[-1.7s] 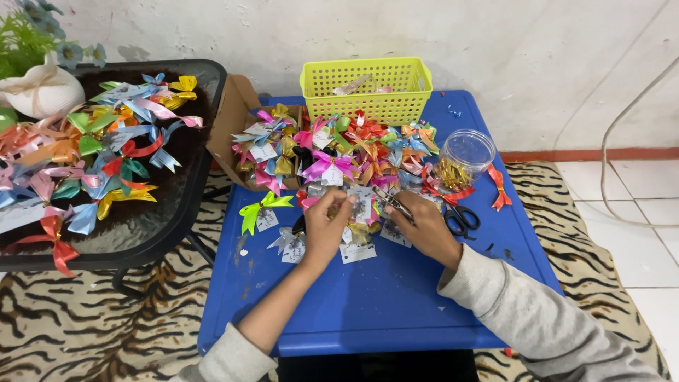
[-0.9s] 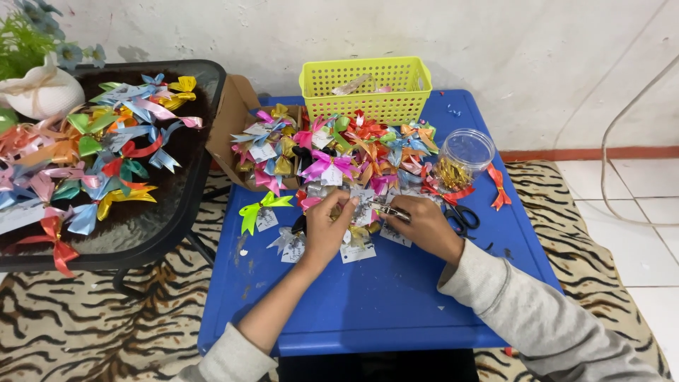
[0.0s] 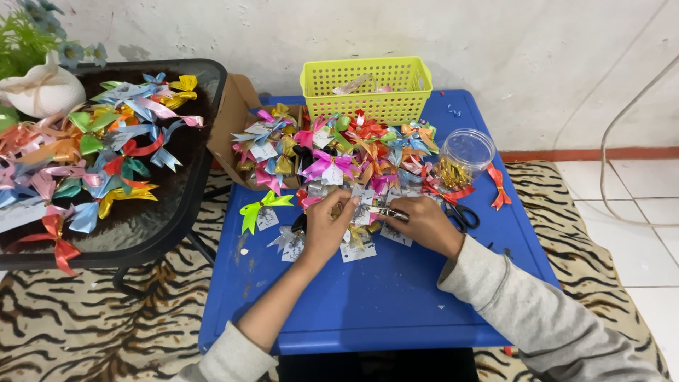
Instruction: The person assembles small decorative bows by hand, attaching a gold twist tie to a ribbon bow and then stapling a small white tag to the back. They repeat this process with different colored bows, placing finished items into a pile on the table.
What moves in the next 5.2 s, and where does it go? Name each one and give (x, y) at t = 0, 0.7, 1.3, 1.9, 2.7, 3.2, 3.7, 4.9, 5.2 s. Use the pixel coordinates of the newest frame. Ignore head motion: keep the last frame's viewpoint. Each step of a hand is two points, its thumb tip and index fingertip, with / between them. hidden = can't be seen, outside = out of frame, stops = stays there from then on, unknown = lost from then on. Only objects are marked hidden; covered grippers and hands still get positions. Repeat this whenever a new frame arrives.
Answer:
metal hole punch pliers: (388, 212) (387, 212) (385, 212) (385, 212) (385, 212) (389, 213) (390, 223) stops
gold ribbon bow: (337, 210) (338, 210) (337, 210) (338, 211) (337, 212) (323, 206) (341, 211) (362, 206) (364, 204)
small white tag: (362, 203) (362, 203) (361, 203) (362, 203) (361, 204) (347, 195) (366, 206) (383, 191) (391, 190)
left hand: (355, 200)/(357, 206) (356, 199)/(357, 205) (355, 199)/(356, 206) (356, 198)/(357, 205) (356, 200)/(355, 206) (339, 191)/(342, 195) (363, 202)/(361, 203) (359, 205)/(358, 196) (363, 206)/(362, 193)
right hand: (383, 215)/(391, 216) (382, 215)/(392, 218) (385, 216)/(395, 219) (385, 216)/(396, 219) (387, 217)/(393, 212) (380, 217)/(385, 207) (378, 229)/(376, 213) (395, 201)/(391, 184) (401, 193)/(401, 184)

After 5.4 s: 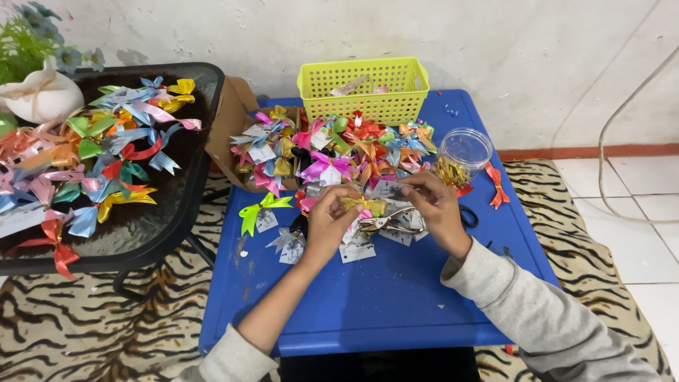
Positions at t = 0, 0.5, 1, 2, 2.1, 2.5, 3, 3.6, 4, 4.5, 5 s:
gold ribbon bow: (363, 205) (355, 208) (370, 213) (376, 214) (376, 214) (374, 213) (372, 212) (372, 216) (371, 217) (370, 217) (378, 214)
left hand: (362, 207)/(357, 197) (367, 215)/(365, 195) (367, 218)/(372, 206) (373, 218)/(360, 206) (373, 217)/(358, 206) (371, 218)/(357, 213) (370, 211)/(360, 212) (371, 220)/(357, 220) (373, 220)/(359, 220) (377, 221)/(362, 223) (378, 223)/(367, 201)
right hand: (402, 187)/(400, 182) (398, 196)/(398, 186) (404, 188)/(397, 178) (394, 198)/(392, 193) (393, 199)/(393, 195) (389, 203)/(387, 200) (389, 205)/(381, 205) (381, 217)/(377, 211) (383, 216)/(378, 211) (380, 219)/(376, 218) (377, 220)/(375, 209)

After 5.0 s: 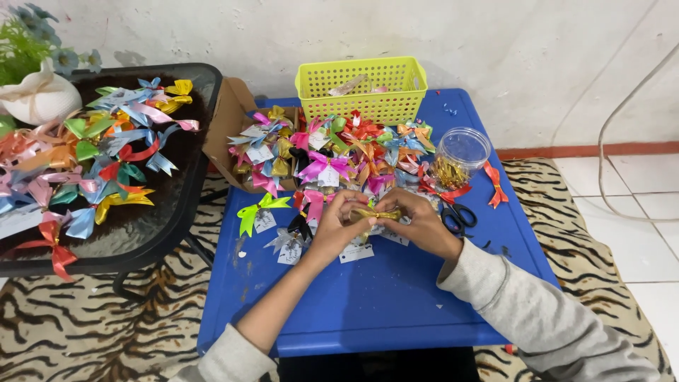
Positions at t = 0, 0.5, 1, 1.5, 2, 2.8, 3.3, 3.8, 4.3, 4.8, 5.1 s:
metal hole punch pliers: (386, 227) (386, 227) (376, 227) (374, 228) (369, 231) (368, 242) (389, 254) stops
gold ribbon bow: (376, 214) (356, 206) (309, 185) hidden hidden hidden (287, 199) stops
sheer silver ribbon: (348, 84) (348, 84) (348, 84) (348, 84) (348, 84) (348, 84) (348, 84) (336, 87) (343, 76) (369, 199) (369, 209)
left hand: (376, 223)/(365, 200) (360, 209)/(352, 192) (309, 190)/(305, 180) (312, 187)/(320, 177) (357, 225)/(361, 207) (341, 230)/(359, 212) (333, 213)/(358, 203) (351, 213)/(359, 214) (354, 212)/(358, 216) (370, 229)/(366, 199) (375, 222)/(372, 225)
right hand: (375, 220)/(373, 209) (368, 233)/(369, 194) (371, 218)/(368, 199) (367, 231)/(362, 214) (368, 235)/(360, 225) (368, 253)/(360, 241) (358, 217)/(363, 199) (348, 74)/(360, 79) (364, 73)/(360, 70) (380, 218)/(382, 212) (379, 220)/(383, 222)

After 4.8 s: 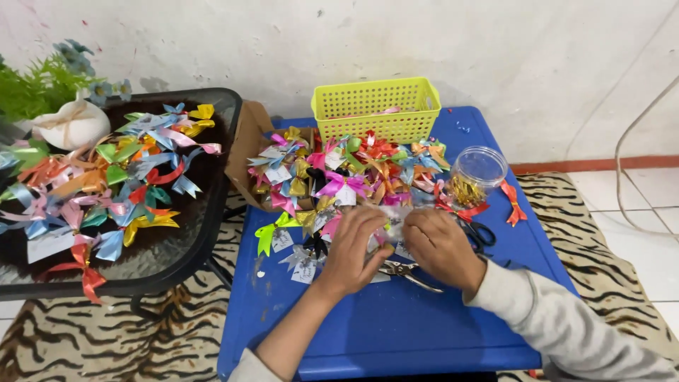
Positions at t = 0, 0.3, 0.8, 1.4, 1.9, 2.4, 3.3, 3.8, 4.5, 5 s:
sheer silver ribbon: (395, 221) (395, 231) (394, 225) (400, 228) (394, 230) (394, 235) (395, 234) (393, 236) (393, 236) (398, 244)
left hand: (395, 250)/(390, 220) (398, 242)/(395, 245) (365, 231)/(367, 229) (370, 222)/(369, 215) (394, 236)/(385, 237) (407, 249)/(401, 237) (404, 243)/(401, 240) (400, 244)/(399, 237) (399, 246)/(399, 238) (401, 251)/(400, 243)
right hand: (403, 238)/(404, 232) (402, 240)/(406, 242) (426, 228)/(421, 222) (419, 247)/(416, 242) (406, 241)/(405, 235) (406, 241)/(407, 233) (402, 240)/(401, 236) (403, 243)/(402, 232) (404, 244)/(403, 230) (405, 238)/(404, 245)

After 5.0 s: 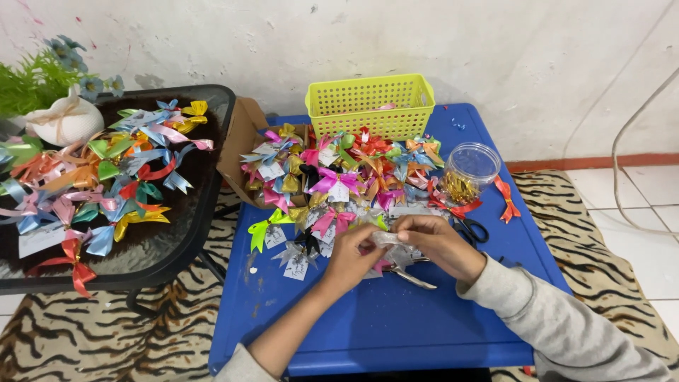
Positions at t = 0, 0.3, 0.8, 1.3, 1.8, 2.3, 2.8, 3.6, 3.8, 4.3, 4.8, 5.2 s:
sheer silver ribbon: (386, 240) (385, 241) (387, 250) (387, 250) (388, 249) (389, 243) (381, 235) (380, 232) (379, 232) (375, 224) (372, 220) (371, 219)
gold twist tie: hidden hidden hidden hidden hidden hidden hidden hidden hidden (462, 153) (399, 217) (384, 234)
left hand: (392, 248)/(390, 240) (389, 245)/(393, 241) (383, 248)/(387, 240) (379, 236)/(388, 236) (384, 241)/(385, 232) (384, 242)/(386, 237) (376, 240)/(380, 232) (375, 235)/(376, 231) (375, 234)/(375, 229) (371, 227)/(371, 221) (367, 224)/(367, 218) (366, 223)/(365, 217)
right hand: (394, 235)/(393, 241) (391, 239)/(388, 237) (390, 245)/(388, 239) (394, 239)/(388, 236) (392, 242)/(388, 236) (404, 227)/(398, 224) (469, 169)/(472, 179) (465, 168)/(467, 170) (466, 163)/(470, 167) (477, 162)/(465, 157) (404, 218)/(400, 213) (392, 237)/(389, 235)

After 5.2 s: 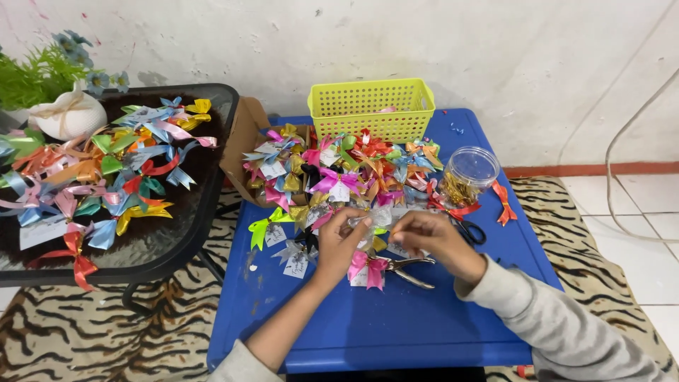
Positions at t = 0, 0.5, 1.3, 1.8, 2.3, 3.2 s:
sheer silver ribbon: (375, 219) (379, 221) (385, 233) stops
left hand: (370, 222)/(369, 216) (369, 221)/(368, 217) (382, 235)/(384, 230) (389, 235)/(389, 232) (383, 231)/(383, 229) (384, 233)/(385, 229)

